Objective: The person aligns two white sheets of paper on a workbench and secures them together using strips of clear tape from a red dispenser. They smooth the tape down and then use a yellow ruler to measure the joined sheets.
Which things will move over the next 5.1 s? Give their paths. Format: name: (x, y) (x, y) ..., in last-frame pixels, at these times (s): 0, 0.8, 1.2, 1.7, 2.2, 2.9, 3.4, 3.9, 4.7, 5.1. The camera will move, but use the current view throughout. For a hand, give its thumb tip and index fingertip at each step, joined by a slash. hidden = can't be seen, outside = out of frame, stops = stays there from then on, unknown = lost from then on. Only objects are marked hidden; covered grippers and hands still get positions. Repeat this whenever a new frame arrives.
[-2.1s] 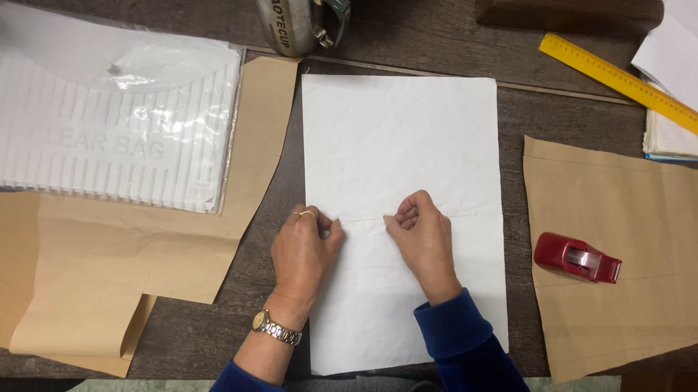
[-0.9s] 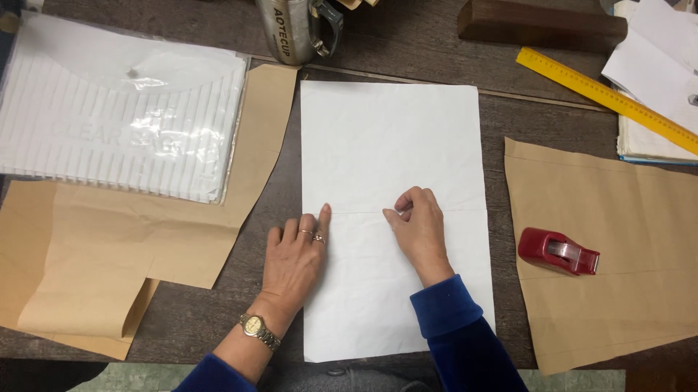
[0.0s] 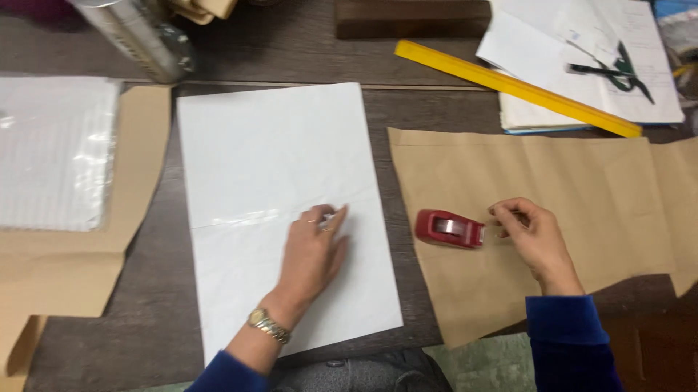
short clear tape strip: hidden (475, 227) (487, 229) (491, 224) (430, 211) (245, 253) (225, 261) (198, 230) (188, 232) (188, 230)
left hand: (342, 244)/(346, 209) (450, 249)/(453, 214) (451, 247)/(453, 214) (453, 249)/(454, 213) (367, 238)/(361, 216) (244, 269)/(244, 271) (228, 263)/(230, 264) (213, 268)/(206, 244) stops
right hand: (495, 207)/(491, 209) (477, 232)/(480, 231) (486, 236)/(487, 235) (492, 223)/(493, 220) (442, 211)/(429, 209) (278, 231)/(269, 225) (244, 259)/(249, 257) (220, 224)/(224, 219) (209, 228)/(209, 225) (212, 227)/(211, 225)

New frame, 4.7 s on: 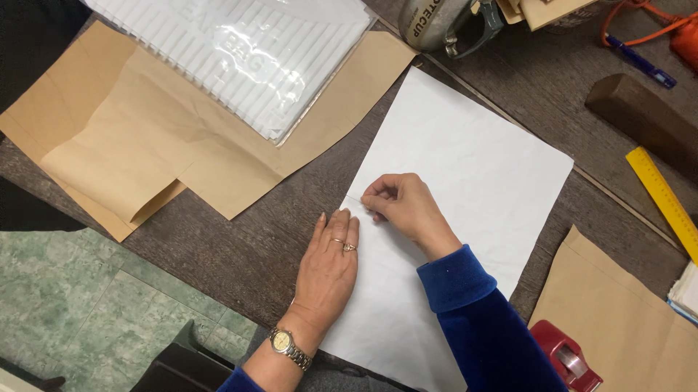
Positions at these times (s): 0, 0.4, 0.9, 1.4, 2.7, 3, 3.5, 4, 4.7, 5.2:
taped white paper sheets: (432, 237) (432, 237) (432, 237) (432, 237) (432, 237) (432, 237) (432, 237) (432, 237) (439, 254) (449, 261)
left hand: (348, 245)/(354, 220) (350, 242)/(355, 222) (352, 242)/(356, 221) (356, 242)/(360, 219) (358, 241)/(359, 215) (363, 243)/(364, 204) (378, 249)/(362, 201) (388, 260)/(378, 207) (436, 290)/(440, 244) (449, 290)/(458, 251)
right hand: (364, 203)/(363, 200) (366, 203)/(364, 200) (365, 204)/(364, 200) (367, 202)/(364, 200) (371, 206)/(395, 192) (381, 209)/(397, 199) (387, 269)/(403, 233) (471, 305)/(496, 279) (465, 308)/(497, 282) (473, 305)/(492, 278)

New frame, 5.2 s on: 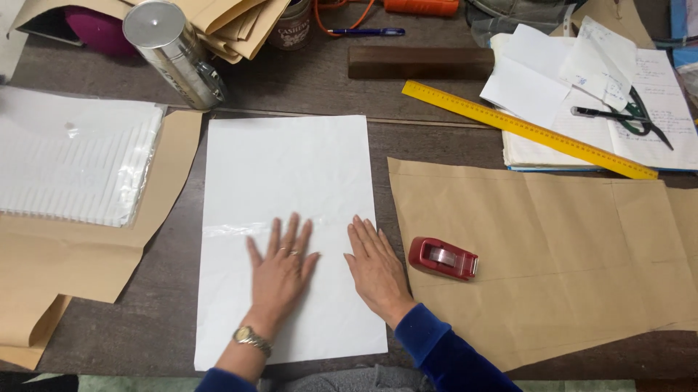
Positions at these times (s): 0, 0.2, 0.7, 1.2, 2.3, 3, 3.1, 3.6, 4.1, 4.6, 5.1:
red tape dispenser: (443, 258) (443, 258) (443, 258) (443, 258) (443, 258) (442, 256) (443, 256) (437, 254) (438, 254) (566, 163) (556, 144)
left hand: (319, 255)/(311, 222) (291, 256)/(272, 218) (288, 254)/(269, 218) (289, 254)/(269, 218) (288, 254)/(269, 219) (289, 251)/(267, 218) (289, 250)/(266, 218) (289, 250)/(268, 218) (286, 251)/(264, 218) (399, 299)/(373, 280) (402, 292)/(382, 276)
right hand: (345, 256)/(349, 227) (347, 254)/(353, 225) (344, 255)/(352, 224) (344, 255)/(352, 224) (344, 255)/(352, 224) (446, 283)/(456, 238) (444, 279)/(452, 239) (437, 274)/(446, 242) (435, 273)/(448, 243) (551, 187)/(567, 160) (561, 144)/(565, 114)

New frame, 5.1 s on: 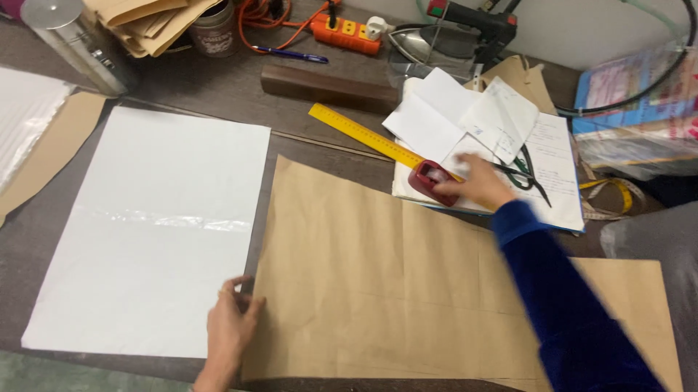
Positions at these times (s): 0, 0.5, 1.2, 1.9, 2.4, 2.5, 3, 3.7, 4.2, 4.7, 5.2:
long brown paper pattern: (447, 294) (430, 291) (410, 295) (399, 292) (385, 286) stops
left hand: (260, 300)/(249, 281) (240, 294)/(233, 272) (93, 282)/(31, 271) (46, 260)/(31, 275) (45, 271)/(41, 278) stops

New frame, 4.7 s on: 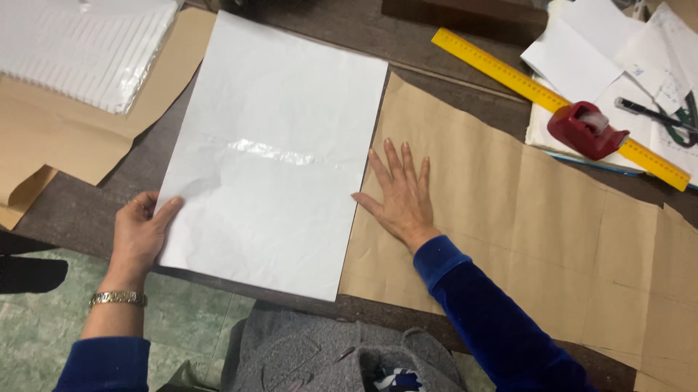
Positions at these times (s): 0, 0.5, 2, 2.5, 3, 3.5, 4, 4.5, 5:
left hand: (179, 200)/(174, 204) (181, 199)/(176, 205) (356, 273)/(362, 229) (356, 275)/(362, 225) (354, 271)/(359, 220) stops
right hand: (354, 196)/(372, 150) (353, 198)/(371, 151) (350, 199)/(369, 154) (351, 199)/(369, 154) (353, 198)/(371, 151) (354, 197)/(371, 151) (362, 140)/(377, 104) stops

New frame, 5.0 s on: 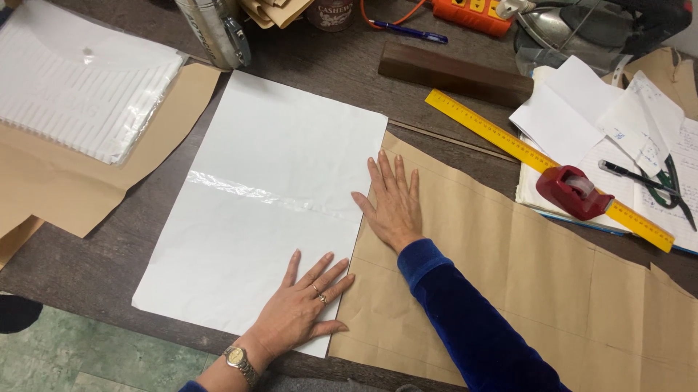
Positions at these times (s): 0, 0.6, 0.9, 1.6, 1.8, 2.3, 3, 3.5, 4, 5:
red tape dispenser: (574, 192) (574, 192) (574, 192) (574, 192) (574, 192) (574, 192) (574, 192) (574, 192) (574, 192) (562, 181)
right hand: (355, 195)/(371, 159) (355, 194)/(374, 158) (354, 194)/(373, 158) (353, 196)/(372, 158) (352, 196)/(371, 160) (352, 194)/(372, 158) (378, 195)/(389, 163) (381, 310)/(405, 270) (382, 314)/(403, 275) (549, 199)/(569, 166)

